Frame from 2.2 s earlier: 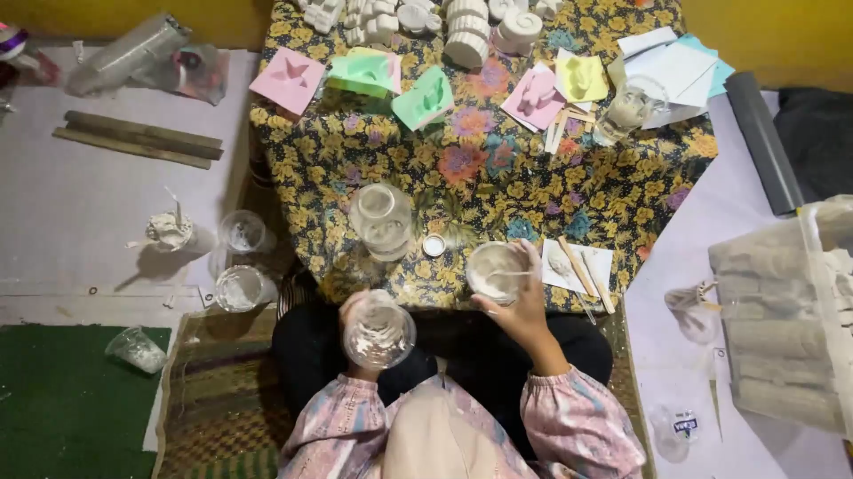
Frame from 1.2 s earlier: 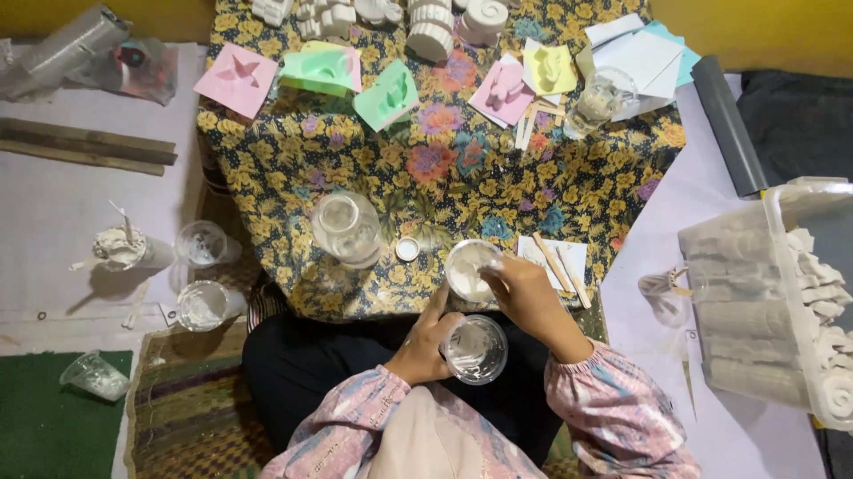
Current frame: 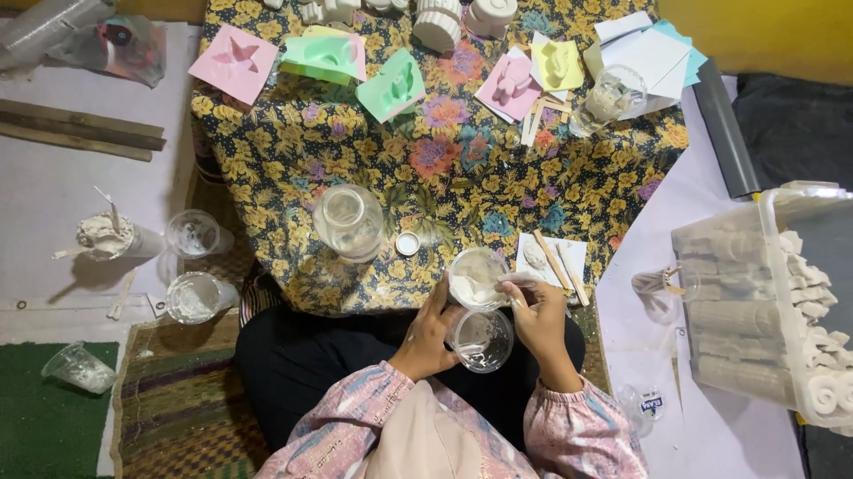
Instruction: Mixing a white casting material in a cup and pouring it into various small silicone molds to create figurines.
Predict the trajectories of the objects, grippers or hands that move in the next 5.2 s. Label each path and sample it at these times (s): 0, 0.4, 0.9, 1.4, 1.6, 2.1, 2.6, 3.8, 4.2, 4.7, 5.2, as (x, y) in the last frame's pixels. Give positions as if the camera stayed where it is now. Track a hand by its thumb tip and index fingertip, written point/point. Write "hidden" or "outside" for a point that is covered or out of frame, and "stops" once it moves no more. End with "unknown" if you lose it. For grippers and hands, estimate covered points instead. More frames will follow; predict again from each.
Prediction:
clear plastic mixing cup: (481, 339) (479, 339) (460, 345) (420, 335) (421, 332) (425, 336) (440, 351) (475, 342) (480, 344) (475, 344) (432, 331)
clear plastic spoon: (496, 285) (499, 289) (503, 292) (513, 296) (503, 313) (442, 354) (507, 305) (495, 283) (500, 288) (506, 287) (515, 290)
left hand: (478, 351)/(467, 307) (479, 349)/(466, 299) (460, 366)/(447, 318) (436, 341)/(413, 302) (438, 337)/(414, 300) (439, 343)/(418, 298) (456, 369)/(444, 321) (478, 366)/(478, 311) (483, 359)/(483, 305) (475, 357)/(471, 307) (442, 344)/(428, 298)
right hand: (502, 281)/(496, 285) (512, 286)/(507, 285) (538, 288)/(534, 288) (560, 294)/(554, 295) (543, 307)/(538, 308) (448, 373)/(444, 361) (515, 311)/(506, 304) (500, 283)/(497, 279) (508, 281)/(502, 281) (533, 277)/(529, 277) (551, 283)/(549, 281)

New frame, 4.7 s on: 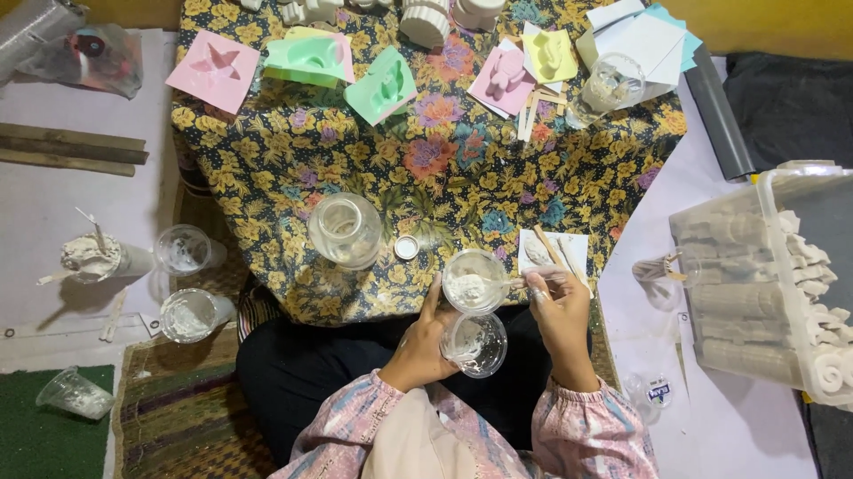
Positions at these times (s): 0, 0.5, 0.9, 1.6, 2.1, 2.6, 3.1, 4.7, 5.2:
clear plastic mixing cup: (475, 343) (430, 332) (431, 330) (437, 339) (443, 343) (428, 337) (425, 333) (391, 316) (344, 300)
plastic cup of white powder: (475, 282) (475, 282) (475, 282) (475, 282) (475, 282) (475, 282) (475, 282) (609, 11) outside
clear plastic spoon: (504, 283) (513, 287) (445, 344) (492, 292) (500, 292) (509, 294) (481, 325) hidden hidden
left hand: (475, 356)/(468, 305) (441, 345)/(424, 300) (447, 347)/(422, 297) (455, 355)/(438, 302) (465, 352)/(454, 314) (446, 357)/(428, 305) (437, 354)/(422, 304) (417, 382)/(397, 338) unknown
right hand: (531, 273)/(526, 273) (549, 279)/(547, 277) (461, 362)/(445, 344) (493, 294)/(491, 297) (512, 283)/(509, 283) (548, 287)/(542, 287) (495, 330)/(495, 319) (597, 22)/outside outside

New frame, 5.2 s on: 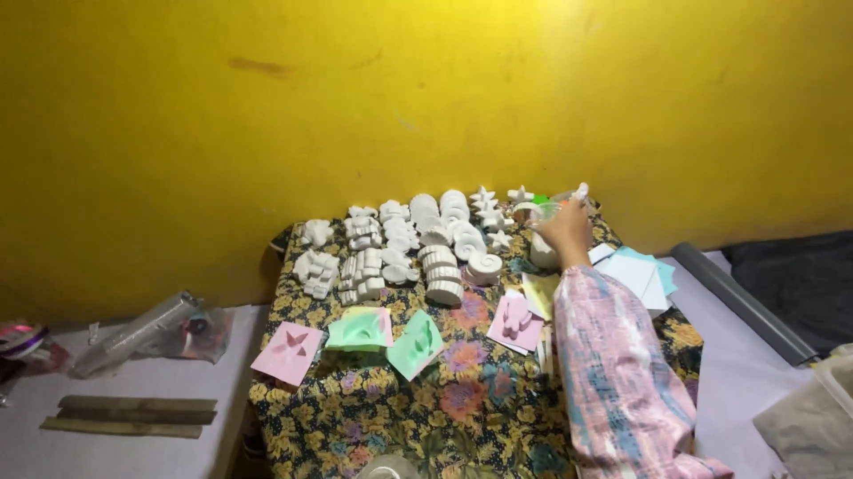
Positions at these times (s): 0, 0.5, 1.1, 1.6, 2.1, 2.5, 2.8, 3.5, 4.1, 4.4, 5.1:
plastic cup of white powder: (544, 239) (525, 264) stops
clear plastic water bottle: (388, 468) (388, 468) (411, 466) outside outside outside outside outside (448, 461) (387, 440) (387, 438)
plaster-coated stirring stick: (588, 469) (588, 469) (588, 469) (588, 469) (588, 469) (588, 469) (588, 469) (588, 469) (588, 469) (588, 469) outside
right hand: (527, 224)/(573, 199) (451, 330)/(525, 258) outside/(415, 428) outside outside outside outside outside outside/(446, 430) outside/(384, 411) outside

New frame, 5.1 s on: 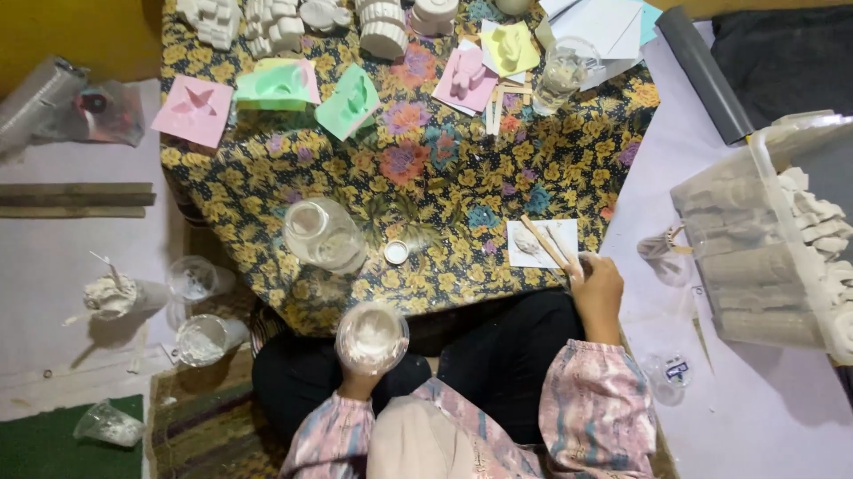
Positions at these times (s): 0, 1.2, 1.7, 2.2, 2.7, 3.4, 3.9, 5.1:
clear plastic mixing cup: (372, 338) (418, 310) (418, 306) (419, 305) (423, 302) (425, 292) (425, 290) (428, 285)
plaster-coated stirring stick: (564, 251) (423, 300) (409, 292) (403, 292) hidden hidden hidden hidden
left hand: (412, 329)/(372, 299) (426, 302)/(406, 282) (423, 295)/(409, 271) (421, 291)/(409, 275) (424, 293)/(411, 274) (420, 288)/(410, 270) (416, 288)/(409, 269) (423, 290)/(410, 266)
right hand: (564, 267)/(578, 259) (438, 305)/(446, 310) (427, 304)/(432, 306) (426, 295)/(430, 298) (430, 295)/(434, 296) (442, 298)/(451, 299) (431, 302)/(439, 298) (441, 295)/(447, 299)

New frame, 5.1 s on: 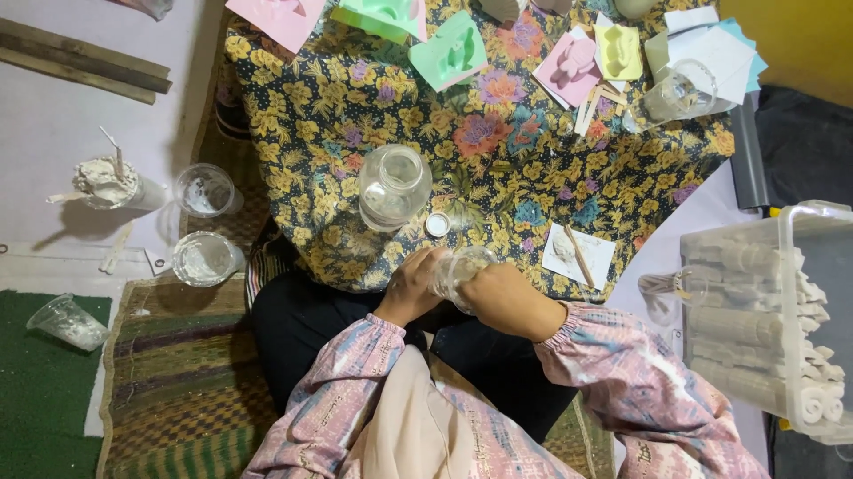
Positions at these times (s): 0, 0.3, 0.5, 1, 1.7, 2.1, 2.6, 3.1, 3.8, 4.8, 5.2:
right hand: (475, 289)/(479, 295) (473, 273)/(476, 280) (476, 272)/(480, 279) (468, 267)/(472, 269) (474, 257)/(474, 262) (485, 260)/(485, 265) (480, 260)/(482, 261) (477, 260)/(479, 262) (477, 264)/(479, 268) (478, 263)/(479, 269) (481, 269)/(482, 276)

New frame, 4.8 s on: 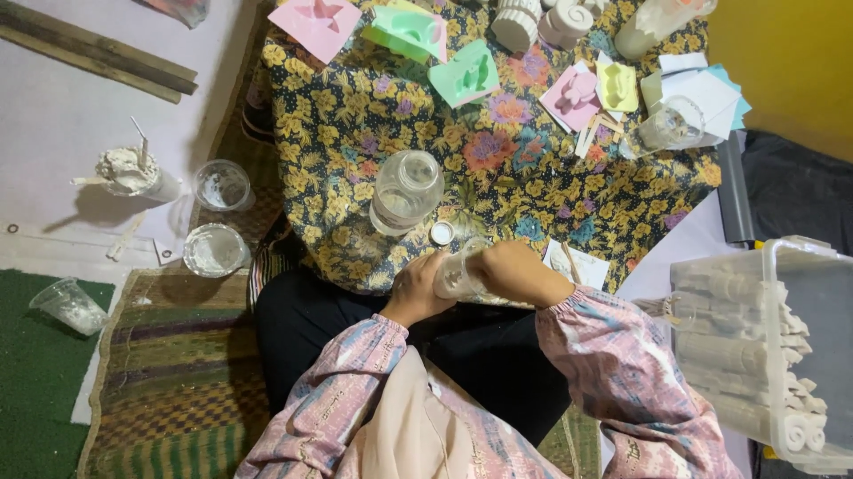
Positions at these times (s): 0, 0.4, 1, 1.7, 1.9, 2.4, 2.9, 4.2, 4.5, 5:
clear plastic mixing cup: (460, 271) (461, 271) (464, 270) (460, 269) (462, 271) (461, 272) (458, 274) (448, 277) stops
right hand: (479, 268)/(480, 274) (482, 274)/(483, 281) (505, 261)/(501, 264) (484, 269)/(480, 267) (521, 251)/(508, 246) (494, 275)/(489, 274) (472, 279)/(481, 284) (470, 273)/(470, 279) (466, 273)/(468, 280) (459, 292)/(463, 297)

